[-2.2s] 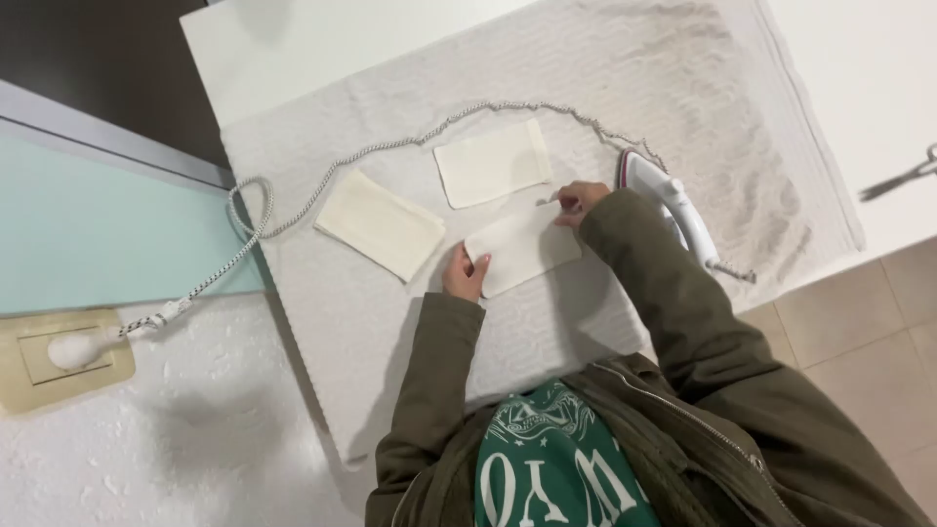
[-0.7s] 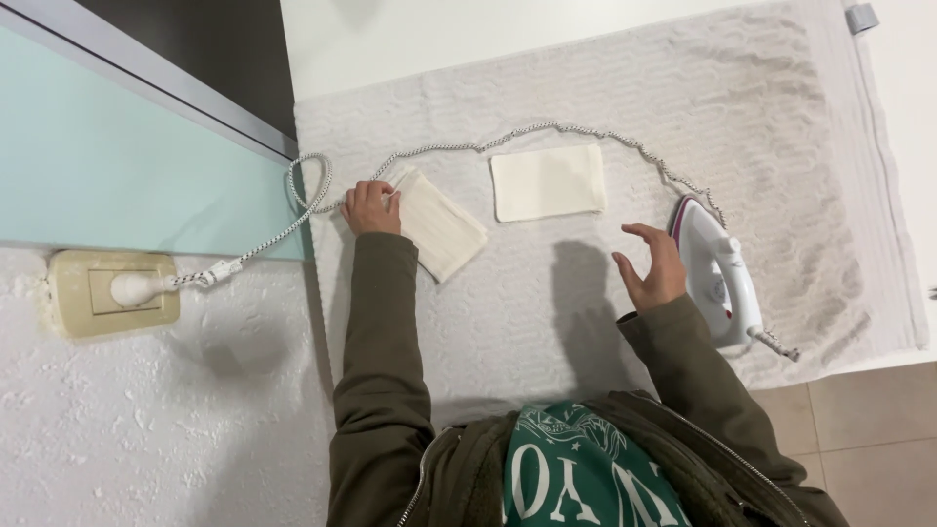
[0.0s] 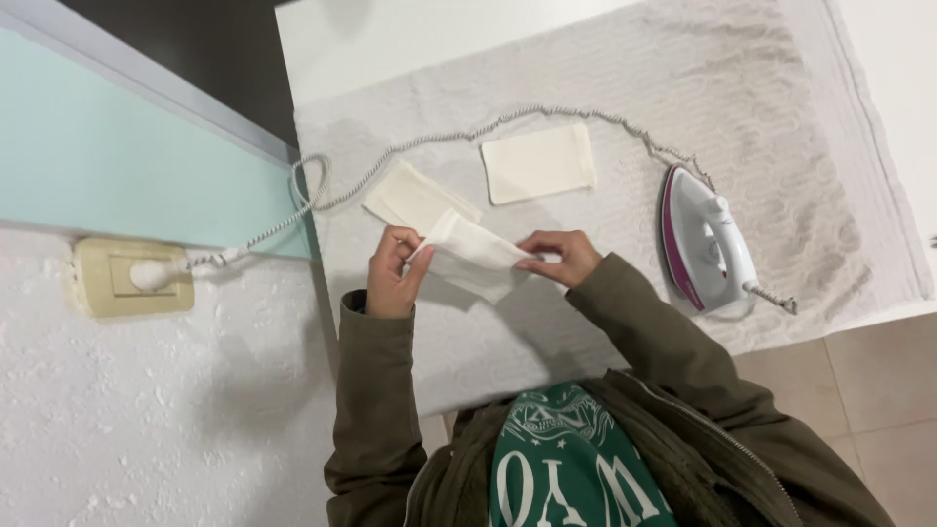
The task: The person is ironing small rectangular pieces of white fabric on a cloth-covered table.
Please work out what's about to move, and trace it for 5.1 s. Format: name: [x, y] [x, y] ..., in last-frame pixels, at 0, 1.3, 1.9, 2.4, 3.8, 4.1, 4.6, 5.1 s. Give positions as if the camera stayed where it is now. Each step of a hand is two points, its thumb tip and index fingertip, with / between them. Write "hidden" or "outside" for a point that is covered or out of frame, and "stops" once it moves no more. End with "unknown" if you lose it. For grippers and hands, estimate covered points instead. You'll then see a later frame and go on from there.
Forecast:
white and magenta iron: [706, 242] [706, 242] [706, 242] [706, 242] [706, 242] [706, 242] [693, 226] [622, 256]
white rectangular fabric piece: [474, 252] [559, 284] [582, 271] [582, 272] [583, 257] [583, 255] [573, 243] [573, 243]
left hand: [430, 249]/[419, 249] [517, 272]/[503, 258] [528, 262]/[535, 249] [528, 242]/[526, 239] [543, 286]/[552, 274] [544, 298]/[543, 287] [527, 250]/[511, 246] [522, 242]/[510, 246]
right hand: [522, 268]/[518, 252] [552, 265]/[559, 263] [664, 351]/[662, 345] [605, 279]/[599, 265] [588, 261]/[585, 229] [578, 269]/[593, 222] [696, 213]/[708, 219] [622, 250]/[643, 257]

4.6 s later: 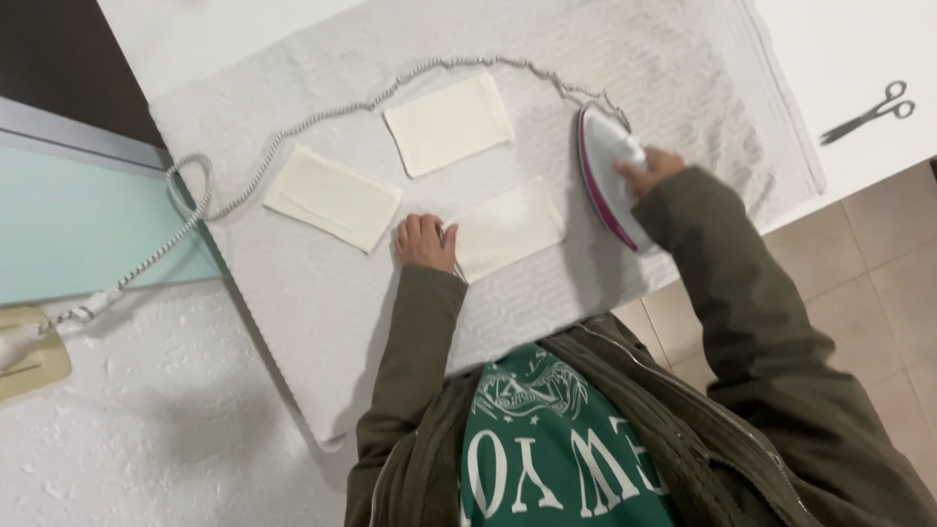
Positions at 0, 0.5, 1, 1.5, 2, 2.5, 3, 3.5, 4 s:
white and magenta iron: [616, 176] [554, 217] [537, 212] [520, 215] [508, 220] [498, 225] [484, 229] [473, 230] [478, 241]
left hand: [457, 229]/[439, 227] [449, 221]/[438, 228] [448, 222]/[440, 227] [447, 222]/[439, 226] [444, 222]/[437, 223] [444, 257]/[435, 233] [448, 254]/[437, 232] [437, 253]/[429, 237] [444, 253]/[418, 227]
right hand: [616, 164]/[628, 167] [552, 212]/[574, 214] [535, 205]/[560, 206] [521, 215]/[544, 214] [509, 221]/[532, 216] [499, 235]/[523, 222] [483, 234]/[511, 227] [473, 232]/[500, 227] [472, 237]/[500, 233]

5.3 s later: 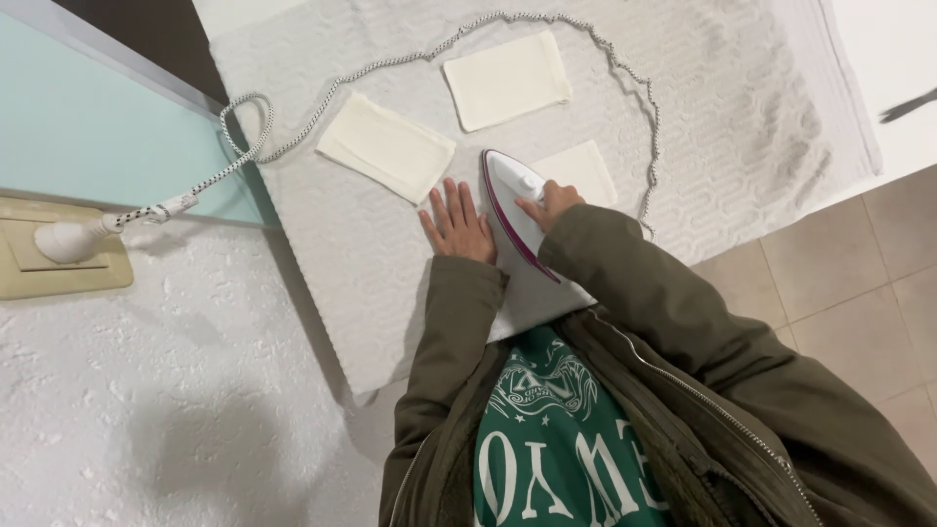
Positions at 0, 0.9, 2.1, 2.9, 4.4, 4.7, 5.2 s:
white and magenta iron: [520, 206] [516, 205] [526, 196] [543, 189] [564, 177] [570, 180] [576, 178]
left hand: [483, 215]/[461, 183] [483, 216]/[460, 184] [483, 216]/[461, 184] [485, 214]/[462, 182] [523, 214]/[512, 176] stops
right hand: [517, 202]/[545, 197] [511, 199]/[540, 197] [524, 190]/[552, 187] [541, 181]/[569, 181] [562, 168]/[589, 172] [569, 171]/[596, 172] [576, 169]/[601, 172]

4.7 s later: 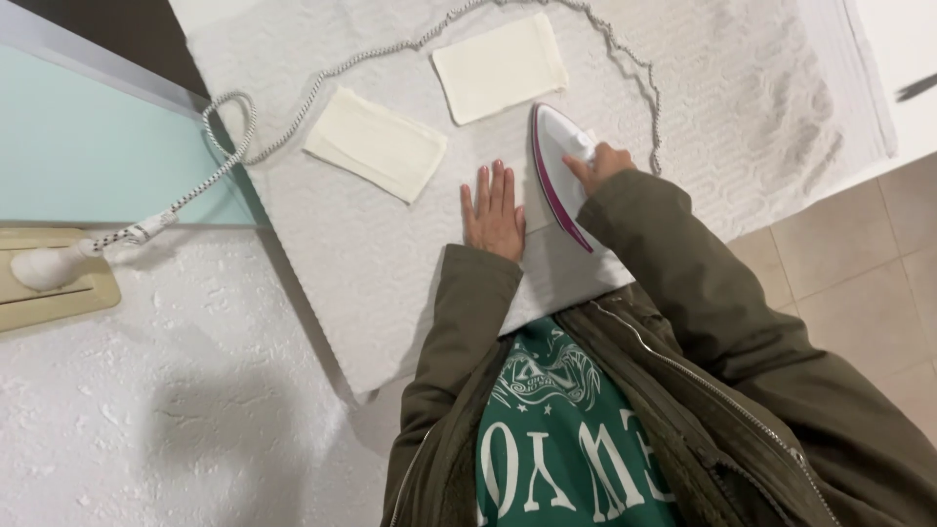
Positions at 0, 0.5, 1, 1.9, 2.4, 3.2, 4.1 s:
white and magenta iron: [567, 170] [573, 167] [579, 165] [593, 163] [598, 156] [600, 156] [610, 164]
left hand: [520, 208]/[506, 168] [520, 208]/[506, 170] [520, 208]/[505, 169] [520, 210]/[505, 170] [518, 208]/[504, 169] [557, 193]/[557, 152] [558, 194]/[558, 154]
right hand: [565, 161]/[594, 161] [572, 159]/[599, 160] [577, 155]/[607, 157] [590, 150]/[618, 156] [594, 146]/[625, 153] [593, 153]/[622, 161] [602, 160]/[632, 165]

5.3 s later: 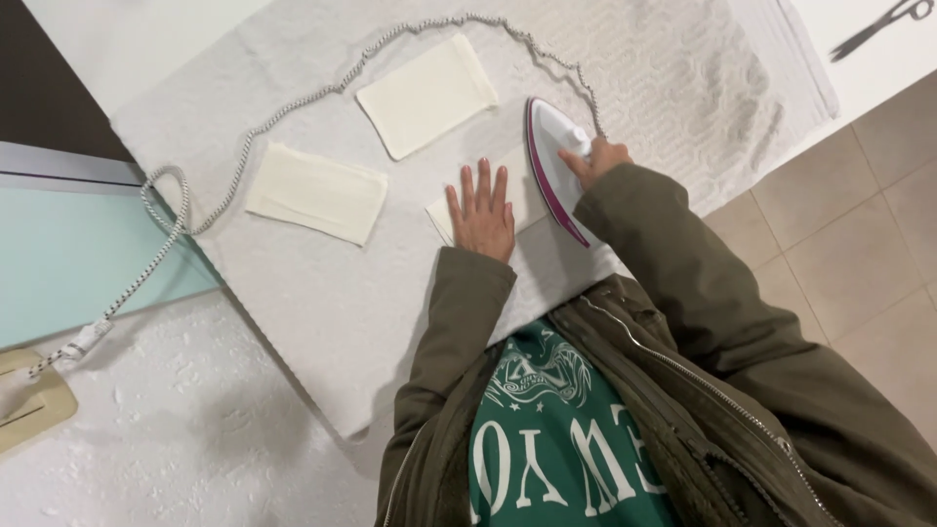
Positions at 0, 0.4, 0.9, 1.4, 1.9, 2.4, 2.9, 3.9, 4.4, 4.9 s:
white and magenta iron: [561, 164] [569, 171] [613, 136] [640, 159] stops
white rectangular fabric piece: [518, 190] [518, 190] [518, 190] [487, 210] [449, 221] [448, 249] [430, 121] [409, 117] stops
white rectangular fabric piece: [318, 192] [318, 192] [318, 192] [318, 192] [318, 192] [318, 192] [318, 192] [303, 236] [349, 308] [470, 254]
left hand: [509, 207]/[501, 167] [507, 206]/[497, 168] [485, 240]/[470, 203] [485, 258]/[454, 220] [442, 228]/[440, 197] [421, 242]/[438, 222] [390, 137]/[378, 126] [293, 208]/[277, 207] [341, 283]/[314, 289] [444, 259]/[419, 238]
right hand: [561, 156]/[591, 158] [569, 162]/[600, 158] [612, 122]/[649, 118] [526, 196]/[544, 169] [459, 275]/[444, 231] [494, 227]/[482, 208] [471, 97]/[482, 81] [469, 171]/[474, 140] [428, 247]/[415, 219] [521, 200]/[532, 178]

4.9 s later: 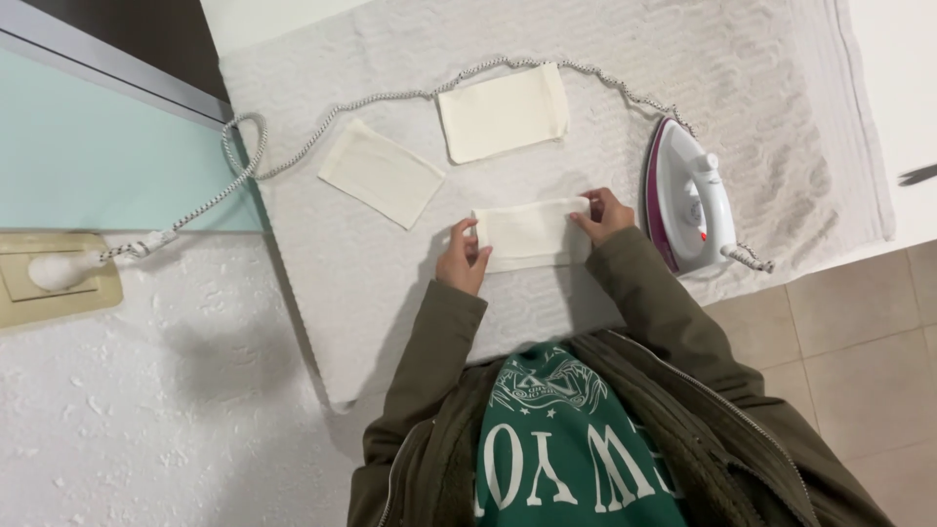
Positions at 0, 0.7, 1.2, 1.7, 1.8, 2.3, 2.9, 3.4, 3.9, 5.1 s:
white and magenta iron: [690, 198] [676, 185] [592, 217] [595, 214] [594, 209] [597, 215] [532, 238] [515, 213] stops
white rectangular fabric piece: [531, 234] [556, 213] [564, 187] stops
left hand: [489, 248]/[471, 223] [507, 247]/[502, 216] [503, 231]/[510, 211] [514, 237]/[507, 202] [514, 240]/[506, 205] [509, 244]/[500, 208] [488, 237]/[491, 221] [484, 231]/[482, 217] [474, 227]/[480, 212] [474, 227]/[479, 211]
right hand: [571, 213]/[585, 196] [686, 179]/[719, 171] [592, 223]/[615, 227] [595, 205]/[620, 209] [593, 207]/[619, 210] [599, 213]/[625, 216] [538, 247]/[560, 243] [520, 220]/[545, 222] [522, 211]/[547, 217] [521, 205]/[548, 210]

